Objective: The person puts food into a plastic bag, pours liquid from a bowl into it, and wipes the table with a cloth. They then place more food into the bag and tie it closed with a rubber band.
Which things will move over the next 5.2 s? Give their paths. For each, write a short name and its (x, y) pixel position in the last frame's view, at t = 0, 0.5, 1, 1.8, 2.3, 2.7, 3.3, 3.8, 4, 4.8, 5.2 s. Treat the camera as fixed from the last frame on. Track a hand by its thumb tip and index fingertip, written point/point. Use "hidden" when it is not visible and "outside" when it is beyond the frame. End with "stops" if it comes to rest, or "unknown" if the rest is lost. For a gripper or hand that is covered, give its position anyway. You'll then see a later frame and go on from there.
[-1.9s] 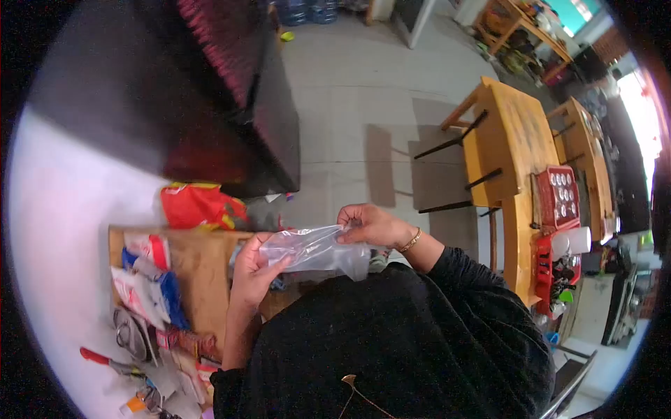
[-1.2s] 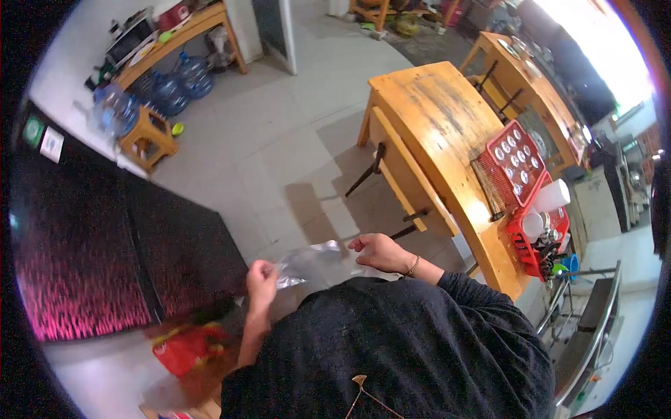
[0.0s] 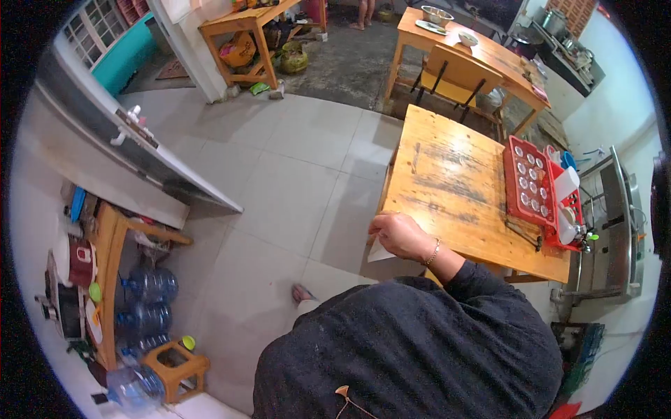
clear plastic bag: (326, 309) (321, 188) (319, 93) (389, 31) (409, 19) (412, 10) (418, 12) (435, 20) (441, 25) (439, 17) (431, 10)
clear plastic bag: (380, 249) hidden hidden hidden (404, 23) (414, 12) (417, 12) (436, 23) (440, 29) (445, 31) (450, 28)
left hand: (271, 354)/(267, 358) (225, 217)/(219, 220) (315, 88)/(316, 89) (388, 29)/(390, 32) (407, 17)/(408, 18) (409, 10)/(411, 10) (413, 14)/(413, 15) (435, 22)/(434, 23) (441, 26)/(439, 27) (435, 14)/(436, 14) (428, 8)/(430, 8)
right hand: (386, 236)/(374, 233) (330, 164)/(334, 162) (357, 73)/(361, 77) (385, 29)/(389, 33) (405, 19)/(406, 21) (419, 8)/(418, 10) (422, 9)/(424, 12) (440, 20)/(440, 21) (442, 26)/(443, 28) (450, 27)/(453, 32) (453, 28)/(455, 28)

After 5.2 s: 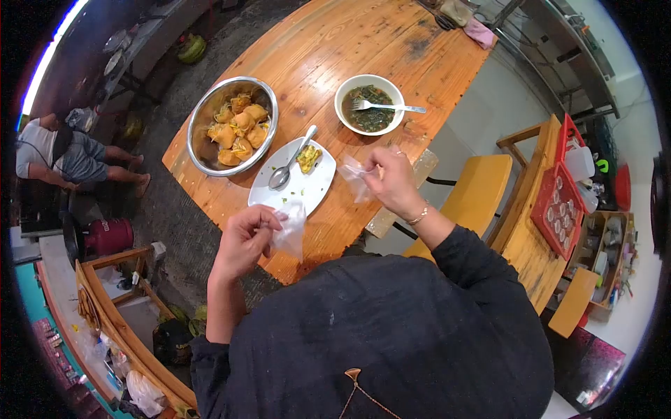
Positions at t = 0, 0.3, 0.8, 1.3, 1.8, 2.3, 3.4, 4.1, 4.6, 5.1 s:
clear plastic bag: (289, 228) (276, 238) (282, 227) (305, 168) (329, 129) (340, 100) (333, 104) (344, 90) (364, 94) (384, 98)
clear plastic bag: (358, 178) (326, 231) (301, 256) (309, 237) stops
metal fork: (388, 107) (388, 107) (388, 107) (388, 107) (377, 90) (399, 88) (394, 87) (416, 99) (425, 92) (399, 84)
cooked leafy greens: (368, 109) (368, 109) (368, 109) (368, 109) (368, 109) (368, 109) (368, 104) (370, 107) (387, 101) (389, 100)
left hand: (269, 231)/(278, 229) (257, 244)/(268, 240) (265, 231)/(273, 229) (287, 170)/(293, 167) (324, 141)/(322, 131) (334, 108)/(333, 93) (327, 114)/(325, 98) (335, 100)/(339, 80) (372, 106)/(376, 88) (391, 109)/(393, 85)
right hand: (369, 175)/(372, 170) (334, 219)/(335, 215) (317, 255)/(302, 248) (415, 101)/(412, 86) (389, 85)/(387, 85) (415, 73)/(414, 79) (412, 77)/(408, 82) (446, 89)/(440, 97) (456, 78)/(448, 87) (406, 71)/(404, 77)

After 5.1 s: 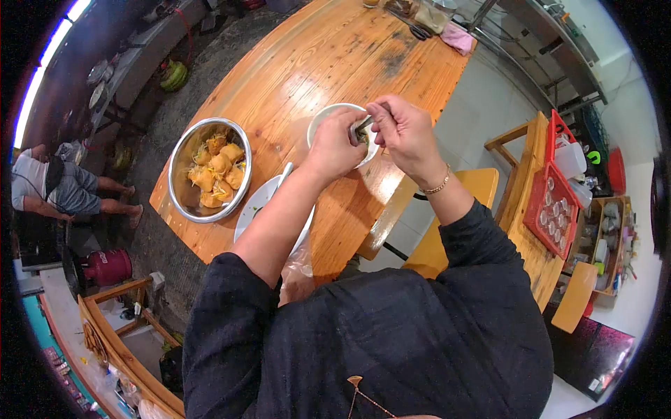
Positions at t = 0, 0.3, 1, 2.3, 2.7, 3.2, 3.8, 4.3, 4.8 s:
clear plastic bag: (354, 134) (343, 129) (318, 126) (322, 131) (334, 132) (350, 133) (330, 144) (327, 138) (327, 137)
metal fork: (366, 122) (359, 116) (384, 109) (387, 133) (398, 126) (363, 131) (396, 91) (372, 128) (381, 129)
cooked leafy greens: (360, 136) (355, 140) (342, 142) (341, 133) (351, 133) (354, 139) (350, 139) (343, 138) (343, 140)
left hand: (363, 146)/(363, 118) (354, 142)/(351, 118) (325, 132)/(321, 109) (315, 139)/(319, 121) (335, 142)/(339, 115) (351, 145)/(352, 122) (334, 131)/(333, 108) (327, 125)/(326, 101) (321, 128)/(321, 106)
right hand: (371, 109)/(372, 113) (368, 102)/(370, 103) (396, 86)/(402, 94) (418, 131)/(411, 136) (431, 118)/(422, 124) (373, 131)/(371, 129) (431, 81)/(424, 82) (390, 111)/(384, 119) (413, 118)/(407, 125)

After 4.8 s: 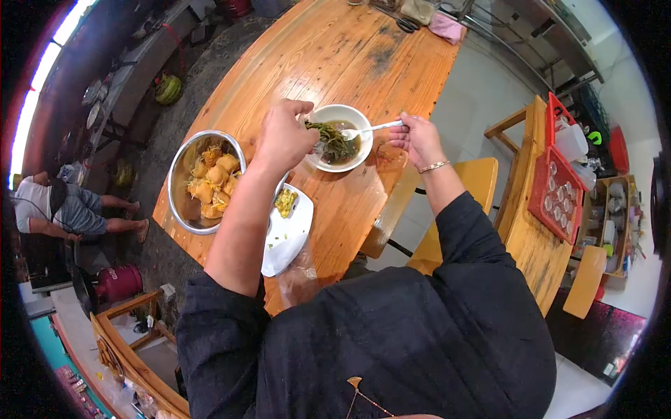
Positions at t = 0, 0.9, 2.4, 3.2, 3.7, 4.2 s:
clear plastic bag: (317, 141) (337, 149) (335, 147) (324, 136) stops
metal fork: (373, 128) (339, 130) (359, 119) (375, 119) (355, 138) (363, 138)
left hand: (309, 133)/(309, 111) (327, 136)/(324, 114) (335, 137)/(330, 112) (314, 121)/(314, 96) (319, 114)/(325, 92) (313, 119)/(318, 98)
right hand: (404, 113)/(398, 121) (350, 129)/(346, 125) (388, 98)/(383, 108) (400, 105)/(396, 112) (358, 135)/(353, 109) (337, 119)/(345, 114)

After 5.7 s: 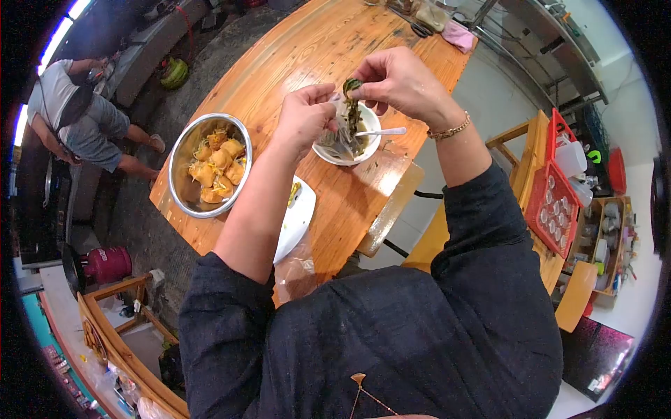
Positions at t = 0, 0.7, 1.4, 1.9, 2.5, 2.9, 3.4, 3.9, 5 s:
clear plastic bag: (338, 128) (337, 135) (342, 129) (343, 127) (333, 124) (333, 125) (348, 130) (349, 138) (346, 129)
metal fork: (377, 132) (377, 132) (369, 119) (375, 110) (370, 136) (390, 123) (398, 92) hidden (386, 115)
cooked leafy greens: (350, 115) (339, 135) (344, 135) (344, 135) (335, 137) (347, 130) (348, 109) hidden (346, 122)
left hand: (334, 110)/(337, 90) (335, 110)/(336, 89) (327, 105)/(328, 100) (324, 112)/(331, 89) (313, 107)/(317, 78) (320, 117)/(322, 91) (343, 121)/(338, 98) (350, 122)/(347, 107) (345, 117)/(337, 92)
right hand: (352, 91)/(359, 89) (374, 113)/(377, 108) (371, 112)/(367, 113) (390, 101)/(389, 103) (396, 125)/(391, 132) (420, 115)/(414, 119) (435, 72)/(425, 80) (343, 113)/(345, 108) (412, 95)/(407, 104)

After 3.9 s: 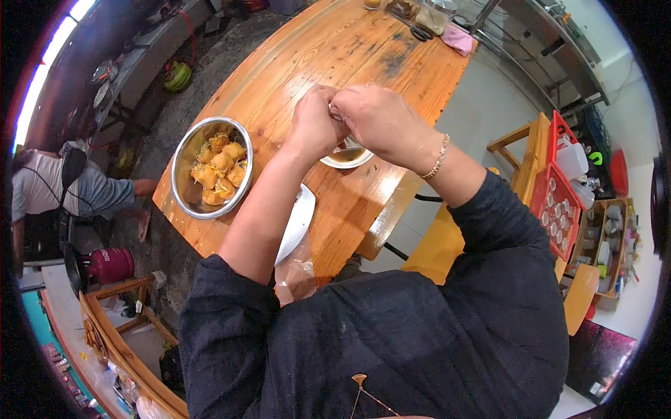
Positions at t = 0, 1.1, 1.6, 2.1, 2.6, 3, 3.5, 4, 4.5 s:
clear plastic bag: (346, 141) (343, 132) (346, 132) (352, 129) (340, 127) (339, 131) (336, 134) (346, 134) (336, 131)
metal fork: hidden (380, 118) (383, 102) (362, 108) (375, 106) (390, 119) (393, 94) (388, 102) (383, 110)
cooked leafy greens: hidden (343, 125) (347, 131) (354, 129) (341, 133) (340, 138) (338, 139) (346, 139) (337, 135)
left hand: (347, 126)/(345, 111) (342, 121)/(334, 96) (342, 124)/(333, 98) (345, 120)/(338, 93) (333, 110)/(343, 87) (329, 114)/(337, 91) (332, 120)/(335, 95) (348, 114)/(343, 91) (337, 112)/(337, 89)
right hand: (339, 116)/(341, 112) (408, 98)/(403, 107) (426, 81)/(416, 89) (379, 97)/(381, 91) (393, 82)/(389, 91) (404, 83)/(401, 95) (417, 59)/(411, 71) (345, 94)/(356, 93) (402, 78)/(406, 89)

